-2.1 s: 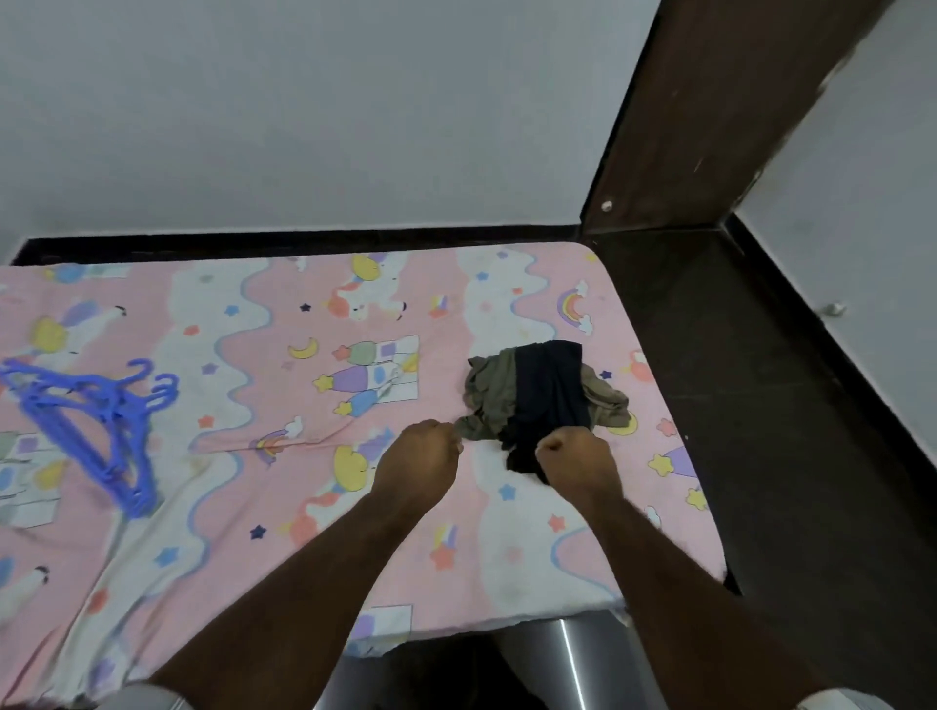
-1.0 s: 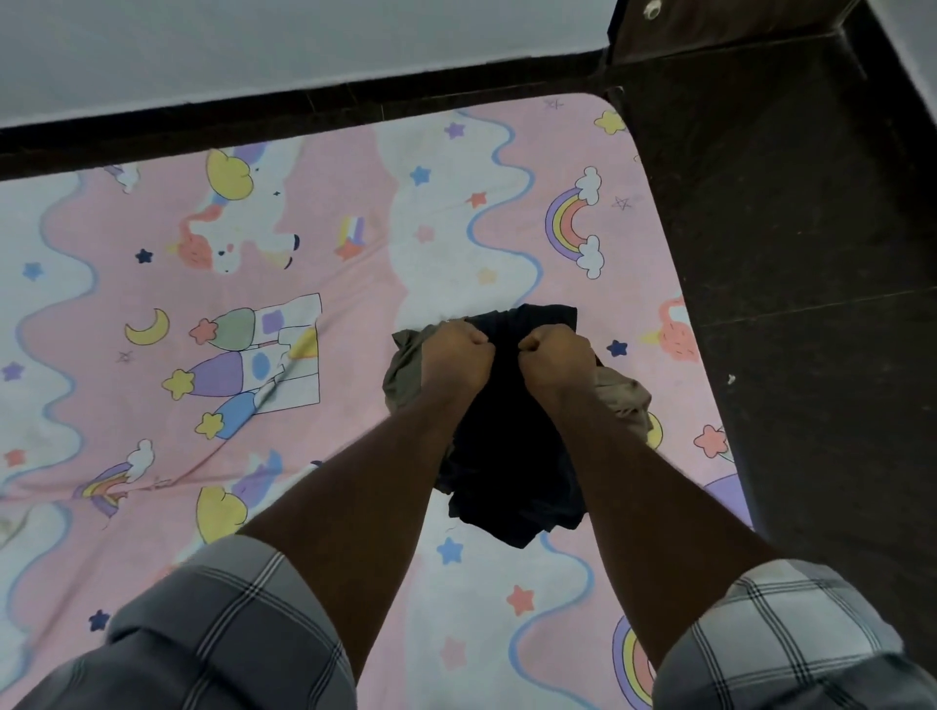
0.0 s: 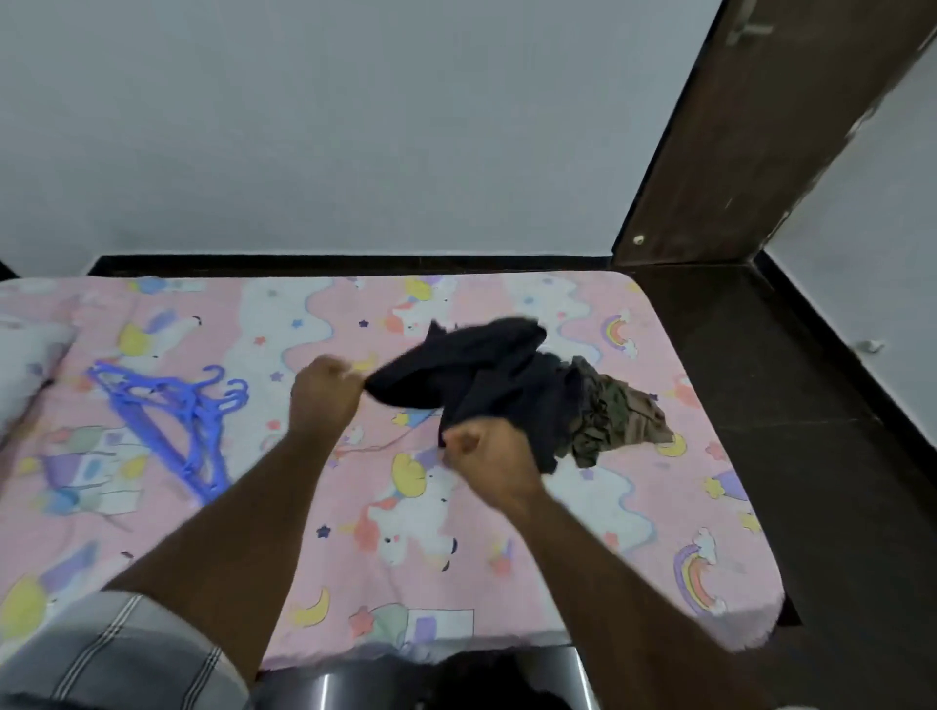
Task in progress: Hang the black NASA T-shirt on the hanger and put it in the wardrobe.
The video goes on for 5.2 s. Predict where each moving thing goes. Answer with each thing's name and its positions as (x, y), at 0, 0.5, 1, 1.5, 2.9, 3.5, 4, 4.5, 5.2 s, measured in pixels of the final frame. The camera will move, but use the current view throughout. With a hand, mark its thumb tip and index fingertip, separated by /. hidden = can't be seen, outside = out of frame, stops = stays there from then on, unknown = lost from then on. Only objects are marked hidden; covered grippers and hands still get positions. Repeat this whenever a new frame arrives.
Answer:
black NASA T-shirt: (495, 384) (430, 467) (452, 455) (453, 469) (322, 537) (336, 519) (338, 536) (315, 440) (221, 324)
left hand: (354, 381)/(353, 392) (343, 475)/(340, 472) (412, 414)/(412, 416) (422, 415)/(425, 422) (259, 525)/(260, 521) (285, 512)/(276, 510) (294, 510)/(291, 512) (285, 426)/(284, 417) (191, 243)/(207, 246)
right hand: (448, 457)/(456, 460) (471, 482)/(472, 491) (482, 423)/(485, 432) (458, 405)/(453, 401) (287, 492)/(299, 486) (341, 395)/(342, 393) (309, 485)/(305, 473) (289, 364)/(278, 364) (268, 212)/(275, 207)

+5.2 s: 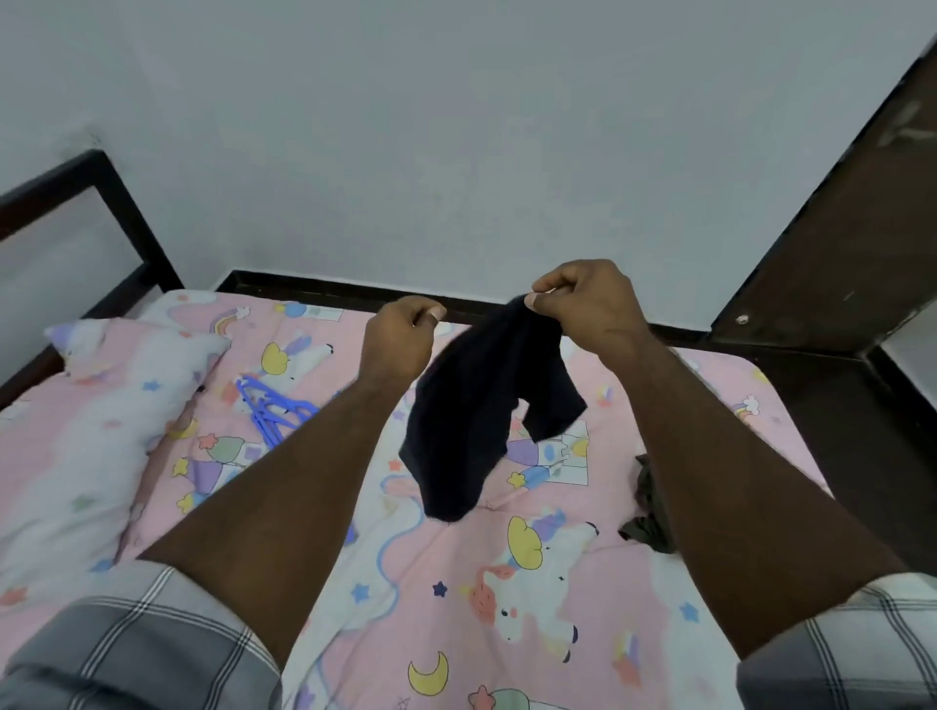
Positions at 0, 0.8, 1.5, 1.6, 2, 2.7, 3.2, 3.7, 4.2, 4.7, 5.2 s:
black NASA T-shirt: (476, 398) (529, 519) (534, 501) (536, 497) (512, 501) (514, 513) (533, 463) (553, 387) (597, 457) (520, 509) (479, 462)
left hand: (434, 311)/(443, 314) (488, 496)/(486, 489) (532, 514)/(531, 518) (500, 460)/(500, 463) (482, 477)/(477, 468) (505, 453)/(509, 452) (466, 365)/(469, 364) (446, 235)/(449, 226) (433, 187)/(448, 164) (429, 389)/(430, 386) (425, 373)/(426, 364)
right hand: (527, 297)/(533, 292) (590, 482)/(594, 478) (559, 508)/(561, 509) (564, 464)/(563, 457) (554, 518)/(555, 521) (574, 536)/(573, 531) (602, 431)/(603, 424) (706, 277)/(697, 266) (845, 246)/(833, 228) (645, 420)/(643, 408) (549, 389)/(551, 374)

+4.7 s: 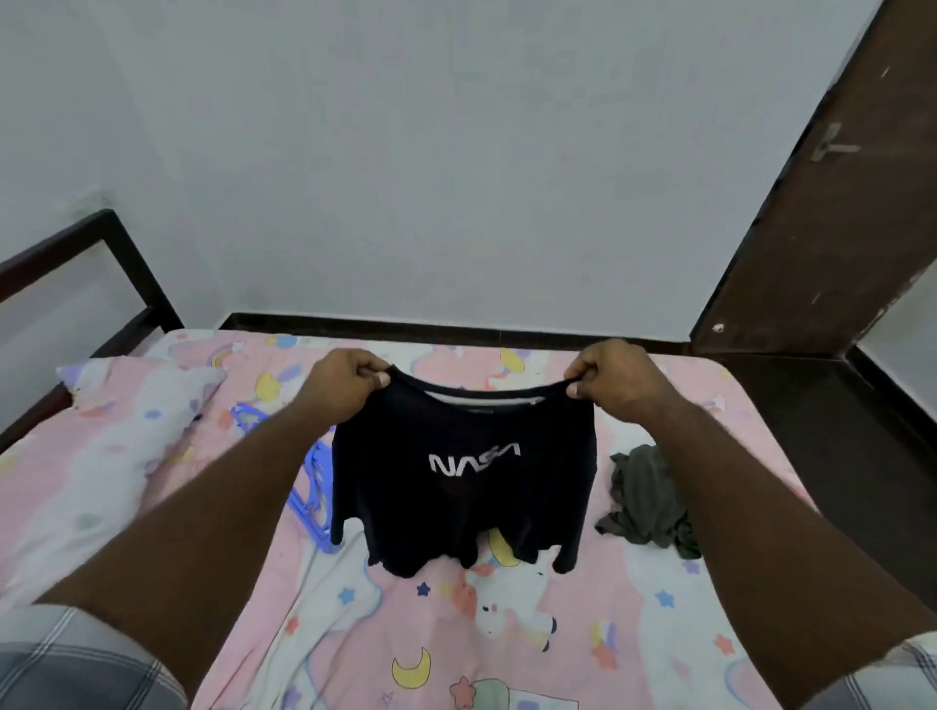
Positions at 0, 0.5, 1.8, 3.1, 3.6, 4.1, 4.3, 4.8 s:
black NASA T-shirt: (468, 480) (454, 463) (457, 478) (457, 478) (457, 478) (466, 493) stops
blue plastic hanger: hidden hidden (305, 441) (366, 424) (471, 386) (500, 396) (495, 402) (495, 405)
left hand: (386, 381)/(387, 378) (401, 383)/(402, 376) (324, 488)/(313, 486) (378, 471)/(377, 468) (472, 439)/(469, 439) (439, 433)/(442, 429) (441, 433)/(442, 430) (446, 437)/(448, 431)
right hand: (570, 394)/(568, 384) (514, 390)/(516, 378) (348, 484)/(352, 479) (402, 442)/(403, 446) (486, 398)/(483, 395) (519, 393)/(518, 393) (506, 398)/(508, 395) (503, 442)/(510, 409)

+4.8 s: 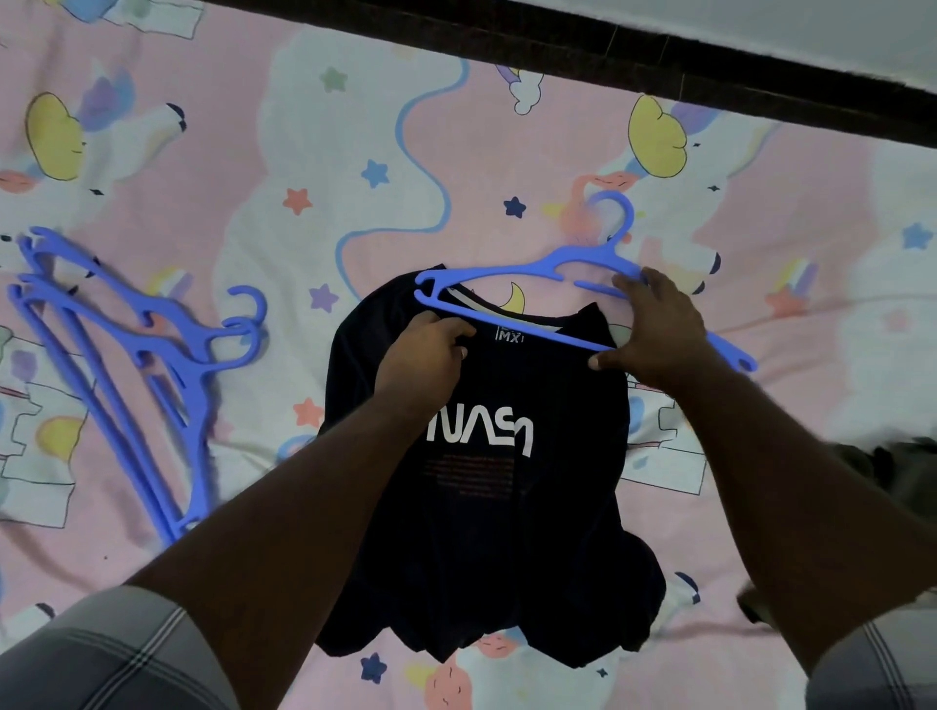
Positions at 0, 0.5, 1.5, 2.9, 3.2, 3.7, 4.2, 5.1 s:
blue plastic hanger: (589, 269) (635, 239) (460, 277) (427, 260) (409, 271) (477, 307) (458, 301) (458, 319)
left hand: (460, 343)/(467, 321) (455, 334)/(461, 326) (484, 313)/(504, 300) (497, 273)/(555, 243) (492, 287)/(538, 260) (449, 293)/(474, 262) (428, 267)/(423, 231) (447, 237)/(463, 236)
right hand: (587, 367)/(619, 282) (640, 334)/(662, 250) (616, 373)/(611, 374) (583, 344)/(582, 338) (630, 336)/(626, 334) (636, 307)/(634, 290) (571, 338)/(560, 311) (552, 345)/(545, 310)

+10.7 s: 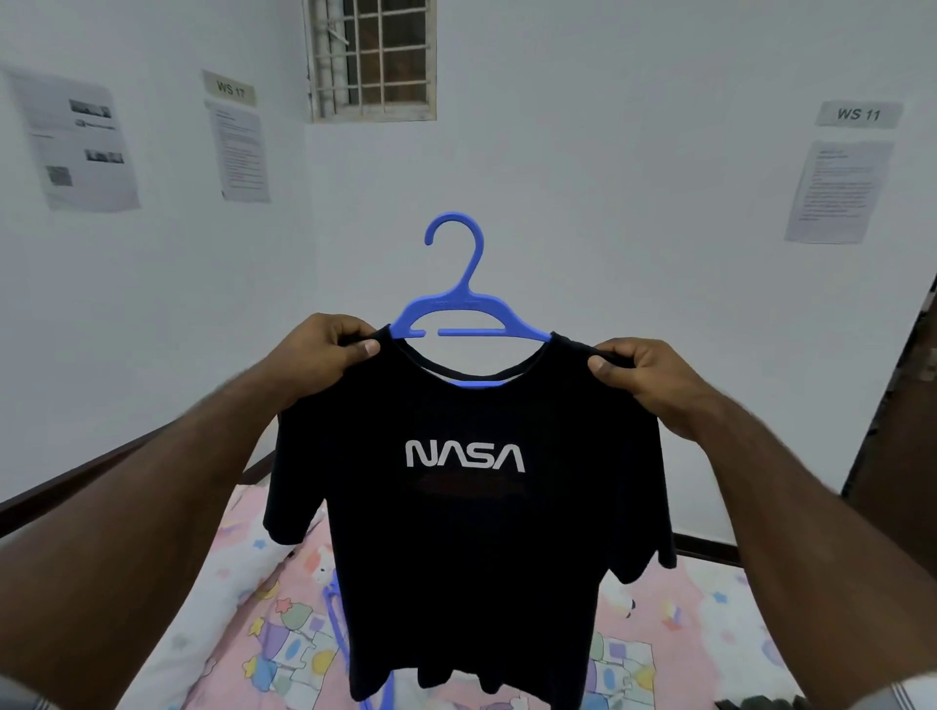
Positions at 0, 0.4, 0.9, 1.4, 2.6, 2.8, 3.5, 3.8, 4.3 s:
black NASA T-shirt: (466, 512) (478, 523) (449, 532) (212, 612) hidden hidden hidden hidden hidden
blue plastic hanger: (461, 307) (457, 308) (403, 310) (168, 308) hidden hidden hidden hidden hidden
left hand: (376, 342)/(383, 349) (367, 350)/(377, 358) (301, 373)/(304, 359) outside unknown
right hand: (589, 361)/(581, 366) (605, 380)/(595, 338) (560, 376)/(549, 321) (394, 389)/(378, 328) outside unknown

